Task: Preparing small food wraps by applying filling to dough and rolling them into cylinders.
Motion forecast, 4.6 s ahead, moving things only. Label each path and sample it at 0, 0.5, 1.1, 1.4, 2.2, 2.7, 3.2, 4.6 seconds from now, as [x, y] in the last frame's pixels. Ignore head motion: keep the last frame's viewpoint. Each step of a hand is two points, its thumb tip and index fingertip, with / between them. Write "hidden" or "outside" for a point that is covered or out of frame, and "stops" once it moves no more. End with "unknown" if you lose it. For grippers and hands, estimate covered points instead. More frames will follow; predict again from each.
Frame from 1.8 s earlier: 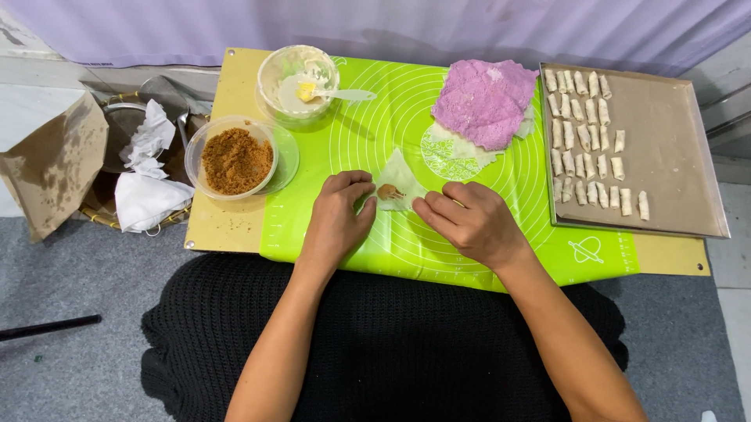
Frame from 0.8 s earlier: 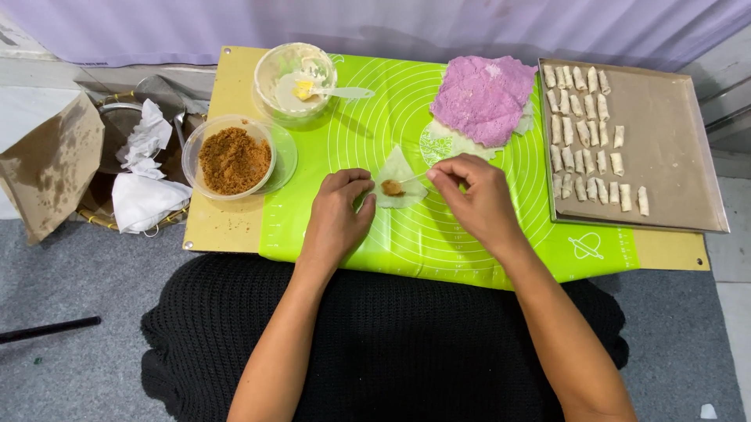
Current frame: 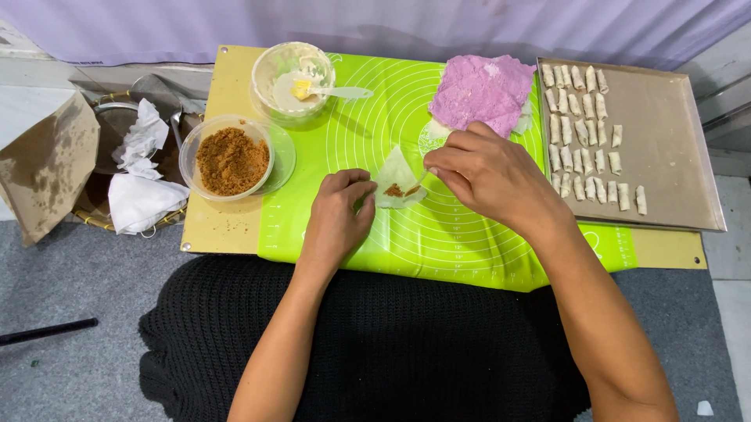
small clear plastic spoon: [421, 182] [412, 183] [412, 179] [405, 176] [399, 177] [414, 173] hidden [410, 179]
right hand: [435, 170]/[435, 175] [420, 168]/[425, 176] [421, 161]/[419, 170] [417, 156]/[425, 164] [412, 158]/[420, 166] [427, 154]/[429, 167] [405, 179]/[410, 184] [420, 167]/[426, 175]

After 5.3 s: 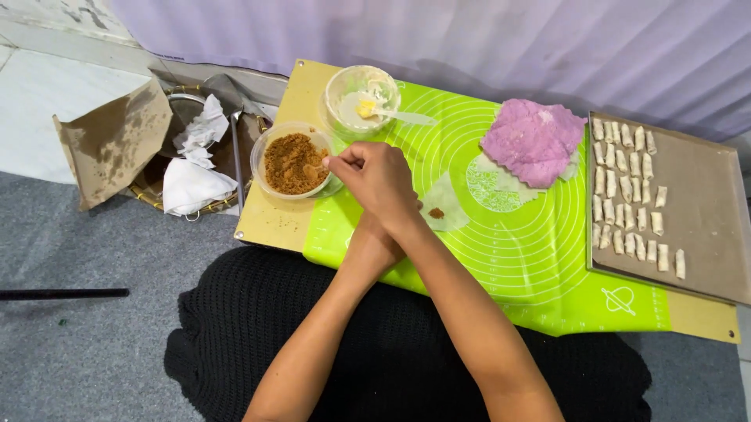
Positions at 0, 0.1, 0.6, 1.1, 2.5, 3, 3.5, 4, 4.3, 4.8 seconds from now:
yellow pastry brush with clear handle: [395, 115] [395, 115] [398, 111] [393, 90] [455, 96] [453, 101] [515, 164] stops
left hand: [412, 229]/[408, 205] [413, 229]/[409, 208] [423, 219]/[422, 203] stops
right hand: [328, 159]/[338, 171] [325, 161]/[344, 183] [406, 136]/[421, 123] [403, 83]/[404, 70] [485, 85]/[485, 76] [505, 91]/[498, 100] [564, 148]/[557, 146] [550, 155]/[544, 149] stops

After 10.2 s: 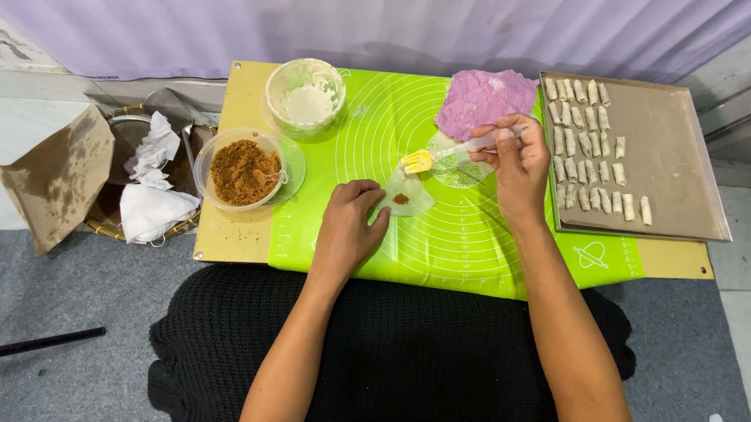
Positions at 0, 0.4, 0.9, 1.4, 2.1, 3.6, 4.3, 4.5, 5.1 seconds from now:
right hand: [508, 129]/[505, 124] [498, 136]/[495, 133] [490, 136]/[486, 134] [489, 134]/[485, 132] [485, 134]/[481, 131] [508, 130]/[505, 126] [504, 131]/[501, 128] [508, 128]/[505, 125] [494, 132]/[492, 127]

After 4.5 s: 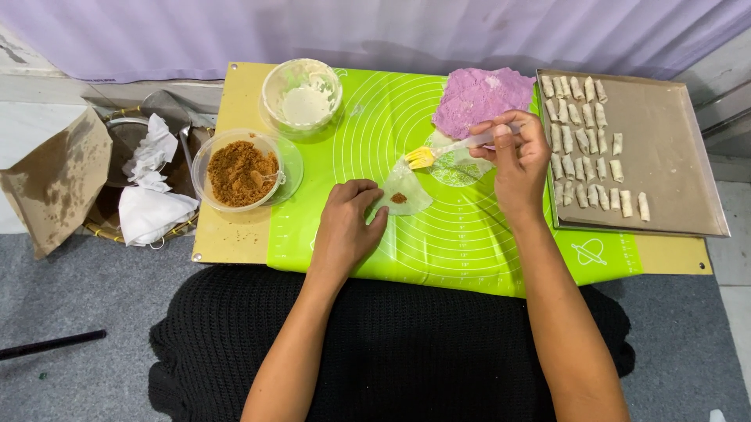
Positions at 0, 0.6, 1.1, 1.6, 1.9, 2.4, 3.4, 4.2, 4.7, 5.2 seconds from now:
yellow pastry brush with clear handle: [461, 144] [454, 149] [462, 146] [461, 145] [445, 147] [452, 145] [455, 140] [460, 138] [456, 134] [415, 99]
right hand: [504, 125]/[501, 122] [490, 130]/[488, 124] [503, 126]/[501, 122] [503, 125]/[501, 121] [480, 126]/[477, 122] [487, 127]/[484, 124] [493, 123]/[492, 118] [499, 118]/[497, 115] [498, 115]/[495, 110] [458, 79]/[461, 74]

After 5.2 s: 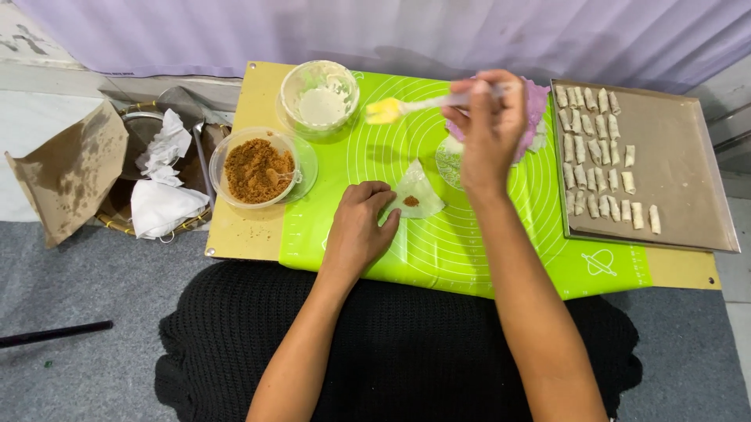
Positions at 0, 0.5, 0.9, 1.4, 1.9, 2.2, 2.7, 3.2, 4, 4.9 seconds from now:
yellow pastry brush with clear handle: [432, 103] [363, 98] stops
left hand: [397, 211]/[393, 192] [394, 212]/[394, 195] [397, 212]/[395, 195] [399, 212]/[395, 196] [401, 210]/[397, 196] [397, 208]/[397, 197] [391, 212]/[385, 204] [388, 212]/[387, 212] [403, 211]/[402, 201] [412, 212]/[412, 198]
right hand: [478, 84]/[481, 79] [371, 76]/[376, 77] [421, 115]/[434, 94] [442, 218]/[440, 206] [419, 227]/[413, 214] [421, 228]/[416, 220] [419, 230]/[415, 215] [420, 229]/[414, 222] stops

